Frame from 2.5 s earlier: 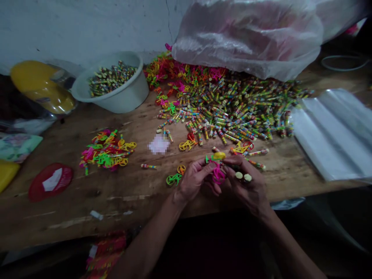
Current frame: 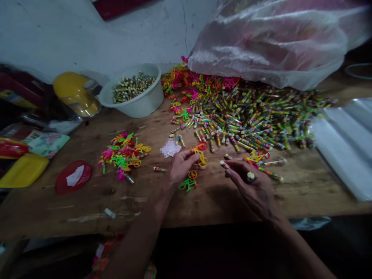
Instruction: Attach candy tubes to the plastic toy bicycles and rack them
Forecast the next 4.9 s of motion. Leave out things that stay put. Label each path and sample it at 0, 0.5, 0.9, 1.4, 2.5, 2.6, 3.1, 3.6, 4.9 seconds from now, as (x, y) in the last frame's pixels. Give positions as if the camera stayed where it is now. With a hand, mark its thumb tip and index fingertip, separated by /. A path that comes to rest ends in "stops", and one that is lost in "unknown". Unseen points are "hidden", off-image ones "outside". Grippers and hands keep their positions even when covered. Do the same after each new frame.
yellow and red toy bicycle: (201, 156) (213, 172) (223, 177) (221, 178) (135, 162) stops
green and orange toy bicycle: (189, 181) (189, 181) (189, 181) (189, 181) (189, 181) (189, 181) (186, 175) (212, 185) (216, 191)
bunch of candy tubes: (250, 177) (247, 176) (246, 184) (250, 188) (246, 182) (245, 183) (227, 180) (220, 182) (224, 190)
left hand: (202, 155)/(205, 156) (213, 170)/(217, 168) (221, 175)/(226, 172) (220, 176)/(225, 175) unknown
right hand: (228, 171)/(224, 163) (229, 172)/(224, 169) (230, 177)/(225, 171) (231, 180)/(227, 175) (234, 179)/(229, 175) (230, 182)/(226, 177) (223, 187)/(218, 174) (222, 188)/(218, 183) (227, 196)/(222, 189)

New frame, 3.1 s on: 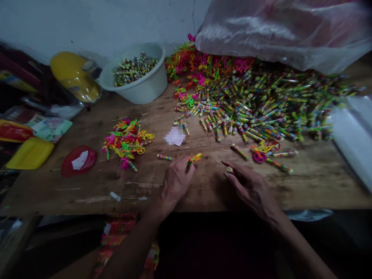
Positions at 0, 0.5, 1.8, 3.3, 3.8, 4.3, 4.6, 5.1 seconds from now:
green and orange toy bicycle: (192, 160) (219, 171) (222, 178) (227, 179) (135, 149) hidden hidden hidden
bunch of candy tubes: (230, 170) (223, 172) (226, 179) (232, 176) hidden hidden hidden hidden
heap of colorful toy bicycles: (196, 65) (196, 65) (196, 65) (196, 65) (196, 65) (196, 65) (185, 75) (195, 79)
left hand: (194, 166)/(195, 168) (217, 172)/(221, 170) (221, 177)/(226, 176) (229, 179)/(233, 182) (131, 148)/(133, 147) (170, 100)/(171, 93) (168, 96)/(161, 86) (168, 96)/(161, 86)
right hand: (229, 175)/(224, 162) (229, 175)/(224, 170) (232, 184)/(227, 177) (236, 186)/(233, 185) unknown

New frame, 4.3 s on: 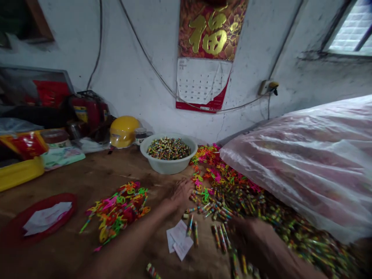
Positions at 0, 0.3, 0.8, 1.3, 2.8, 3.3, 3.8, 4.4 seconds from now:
heap of colorful toy bicycles: (216, 169) (208, 168) (212, 170) (215, 176) hidden hidden (227, 200) (230, 198)
left hand: (194, 189)/(195, 182) (191, 182)/(188, 170) (190, 181)/(187, 170) (196, 185)/(193, 173) (196, 187)/(194, 176) (197, 187)/(194, 177) (191, 184)/(192, 177) (161, 261)/(166, 251)
right hand: (231, 227)/(237, 237) (202, 147)/(204, 144) (194, 147)/(195, 147) (202, 173)/(203, 168) unknown

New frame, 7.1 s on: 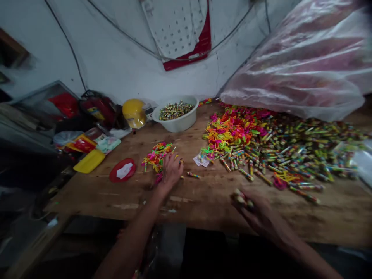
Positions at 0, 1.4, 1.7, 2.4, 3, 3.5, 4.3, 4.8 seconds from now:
handful of candy tubes: (242, 200) outside (339, 255) (254, 205) (250, 182) (258, 194) (262, 199) (263, 195)
green and pink toy bicycle: (205, 153) (205, 153) (205, 153) (207, 151) (231, 174) (233, 185) (240, 196) (172, 170)
left hand: (182, 163)/(183, 159) (199, 156)/(196, 158) (233, 186)/(235, 185) (208, 154)/(207, 149) (232, 172)/(233, 173) (234, 182)/(237, 182) (243, 193)/(244, 194) (173, 164)/(169, 162)
right hand: (232, 201)/(235, 207) (360, 264)/outside unknown

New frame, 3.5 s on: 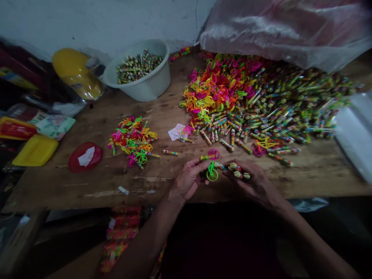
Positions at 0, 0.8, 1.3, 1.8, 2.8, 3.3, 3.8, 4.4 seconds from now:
handful of candy tubes: (238, 171) (242, 176) (243, 171) (235, 174) (202, 141) (230, 155) (239, 163) (226, 160)
green and pink toy bicycle: (212, 165) (219, 177) (140, 155) (134, 153) stops
pink, red and yellow toy bicycle: (186, 132) (186, 132) (186, 132) (189, 128) (173, 149) (199, 152) (205, 161) (161, 147)
left hand: (213, 163)/(216, 161) (222, 174)/(224, 171) (140, 148)/(135, 145) (193, 132)/(190, 126) (173, 148)/(176, 147) (198, 150)/(201, 151) (206, 156)/(208, 158) (161, 144)/(163, 149)
right hand: (232, 177)/(227, 174) (238, 184)/(232, 183) (229, 172)/(224, 171) (226, 177)/(222, 178) (197, 148)/(195, 147) (218, 159)/(218, 157) (225, 167)/(224, 165) (218, 162)/(214, 160)

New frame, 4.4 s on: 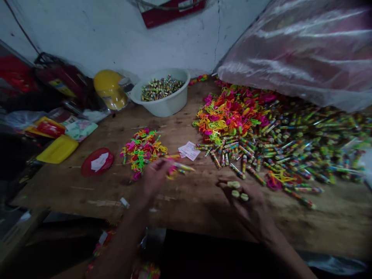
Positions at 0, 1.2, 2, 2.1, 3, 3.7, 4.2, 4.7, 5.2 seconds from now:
handful of candy tubes: (237, 191) (240, 194) (245, 190) (250, 191) (248, 193) (240, 191) (253, 194) (251, 192) (273, 189)
yellow and lime toy bicycle: hidden (210, 131) (219, 178) (223, 180) (228, 183) (194, 169) hidden hidden hidden
orange and pink toy bicycle: hidden hidden hidden hidden hidden hidden hidden (196, 137) (213, 164)
left hand: (172, 163)/(172, 167) (211, 132)/(210, 131) (219, 175)/(219, 175) (223, 176)/(224, 176) (229, 181)/(231, 182) (190, 164)/(189, 164) (188, 140)/(188, 137) (201, 140)/(200, 139) (218, 167)/(218, 168)
right hand: (229, 192)/(224, 189) (229, 193)/(230, 197) (233, 187)/(227, 176) (237, 187)/(230, 178) (235, 192)/(235, 193) (231, 187)/(226, 180) (235, 193)/(234, 196) (236, 191)/(234, 192) (253, 181)/(250, 179)

